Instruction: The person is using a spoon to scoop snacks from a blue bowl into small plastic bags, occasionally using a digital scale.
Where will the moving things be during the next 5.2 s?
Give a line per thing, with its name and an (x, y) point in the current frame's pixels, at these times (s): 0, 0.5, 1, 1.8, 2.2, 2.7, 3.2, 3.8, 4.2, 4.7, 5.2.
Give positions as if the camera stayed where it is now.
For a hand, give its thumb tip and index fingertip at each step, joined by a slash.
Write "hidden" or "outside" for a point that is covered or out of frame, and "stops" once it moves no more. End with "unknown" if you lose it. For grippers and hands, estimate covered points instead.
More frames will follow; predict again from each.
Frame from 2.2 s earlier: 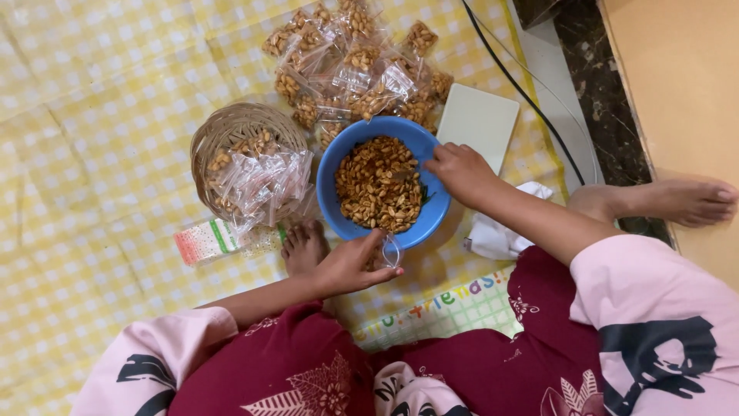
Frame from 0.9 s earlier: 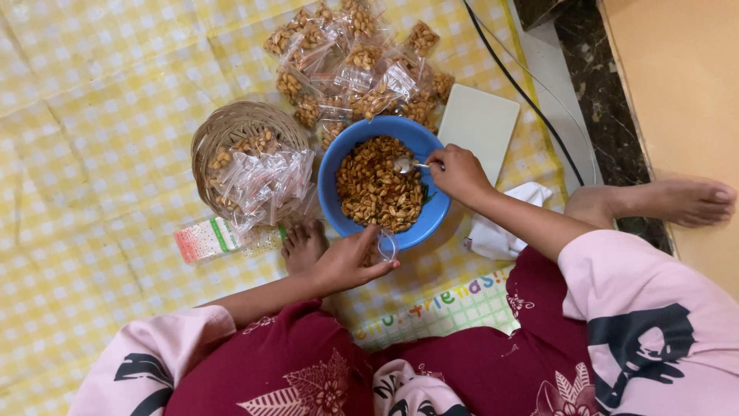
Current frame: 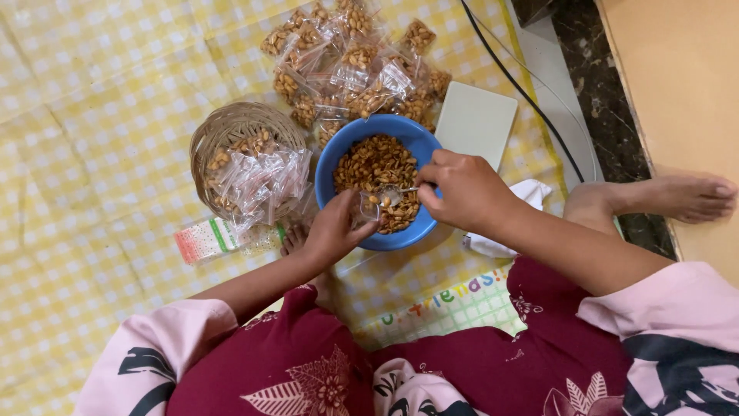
metal spoon: (403, 192) (404, 188) (425, 194) stops
small clear zip bag of snacks: (366, 209) (363, 212) (364, 210) (385, 250) (427, 169) (487, 112) (472, 136) (474, 134) (474, 134) (473, 132) (479, 125)
left hand: (380, 223)/(361, 200) (378, 221)/(361, 204) (381, 222)/(359, 209) (389, 264)/(387, 230) (365, 259)/(369, 240) (336, 264)/(351, 243) (337, 269)/(347, 240) (335, 264)/(346, 238) (333, 263)/(355, 248) (376, 237)/(384, 216) (376, 248)/(380, 236)
right hand: (423, 186)/(427, 191) (429, 181)/(429, 185) (442, 193)/(446, 186) (398, 251)/(398, 242) (454, 168)/(454, 166) (502, 121)/(498, 120) (491, 131)/(503, 141) (535, 177)/(534, 178) (485, 166)/(504, 154) (472, 159)/(481, 150) (487, 146)/(487, 145)

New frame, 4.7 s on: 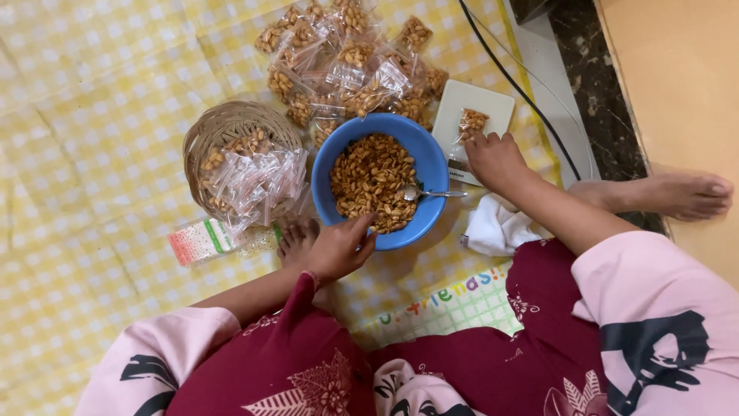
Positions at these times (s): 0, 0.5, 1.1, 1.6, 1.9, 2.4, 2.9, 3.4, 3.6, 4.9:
small clear zip bag of snacks: (469, 131) (475, 124) (442, 166) (417, 242) (412, 238) (404, 228) (406, 235) stops
left hand: (373, 236)/(381, 215) (373, 247)/(377, 235) (399, 219)/(396, 177) (410, 238)/(422, 236) (417, 244)/(421, 230) (394, 213)/(408, 203) (395, 220)/(406, 218) (394, 215)/(401, 230) (402, 218)/(407, 232) (395, 215)/(407, 221)
right hand: (469, 157)/(478, 148) (483, 144)/(484, 144) (474, 162)/(468, 157) (444, 231)/(437, 216) (422, 230)/(418, 207) (411, 216)/(413, 205) (414, 218)/(412, 210) (415, 220)/(411, 212) (415, 222)/(410, 214) (437, 216)/(434, 213)

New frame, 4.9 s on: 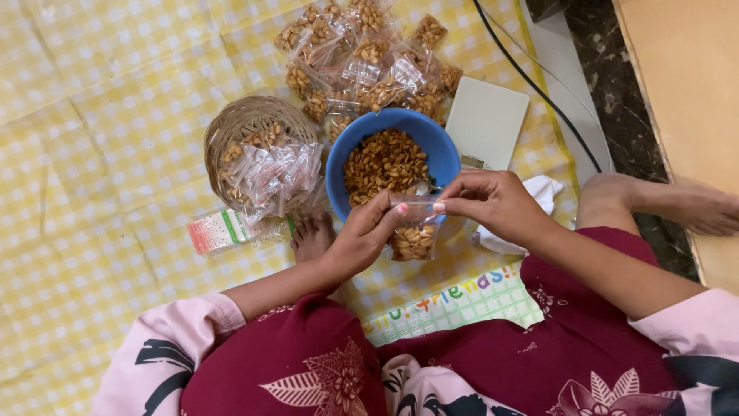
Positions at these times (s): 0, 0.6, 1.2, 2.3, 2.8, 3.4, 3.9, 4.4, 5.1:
metal spoon: (427, 188) (427, 188) (427, 188) (439, 193) (436, 199) (441, 198) (434, 191) (420, 189) (415, 167)
small clear zip bag of snacks: (415, 230) (411, 226) (411, 214) (333, 111) stops
left hand: (401, 207)/(413, 213) (409, 216)/(410, 216) (400, 209)/(401, 209) (337, 123)/(331, 110) (403, 162)/(399, 163) (407, 167)/(407, 158) (363, 168)/(362, 168) (380, 207)/(375, 203) (380, 201)/(378, 195)
right hand: (443, 208)/(440, 205) (434, 221)/(434, 221) (442, 214)/(442, 213) (467, 204)/(465, 195) (460, 213)/(461, 210) (460, 215)/(458, 210) (447, 208)/(448, 206) (432, 192)/(426, 191) (439, 174)/(426, 168)

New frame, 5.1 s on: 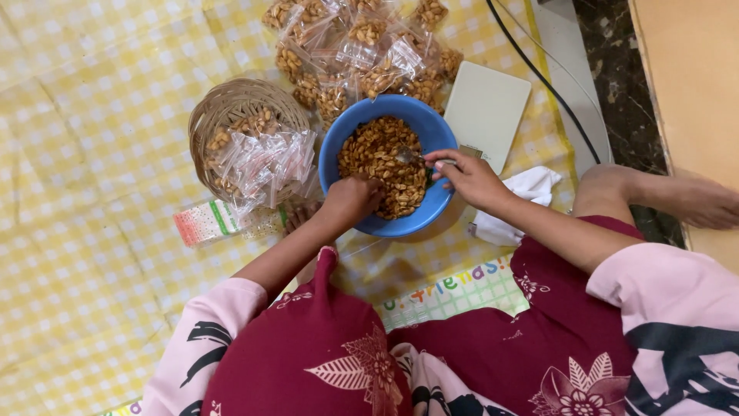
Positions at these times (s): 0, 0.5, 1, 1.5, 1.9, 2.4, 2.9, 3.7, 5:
metal spoon: (419, 158) (408, 182) (407, 181) (409, 178) (413, 186) (438, 183) (437, 195) stops
left hand: (380, 192)/(377, 186) (367, 181)/(363, 179) (363, 171)/(366, 168) (366, 152)/(368, 149) outside outside (333, 213)/(372, 168) outside (345, 259)/(340, 256)
right hand: (441, 165)/(428, 159) (426, 186)/(414, 182) (424, 191)/(412, 184) (429, 184)/(414, 177) (433, 196)/(418, 186) (455, 187)/(446, 179) (526, 157)/(527, 133) outside (488, 276)/(463, 229)

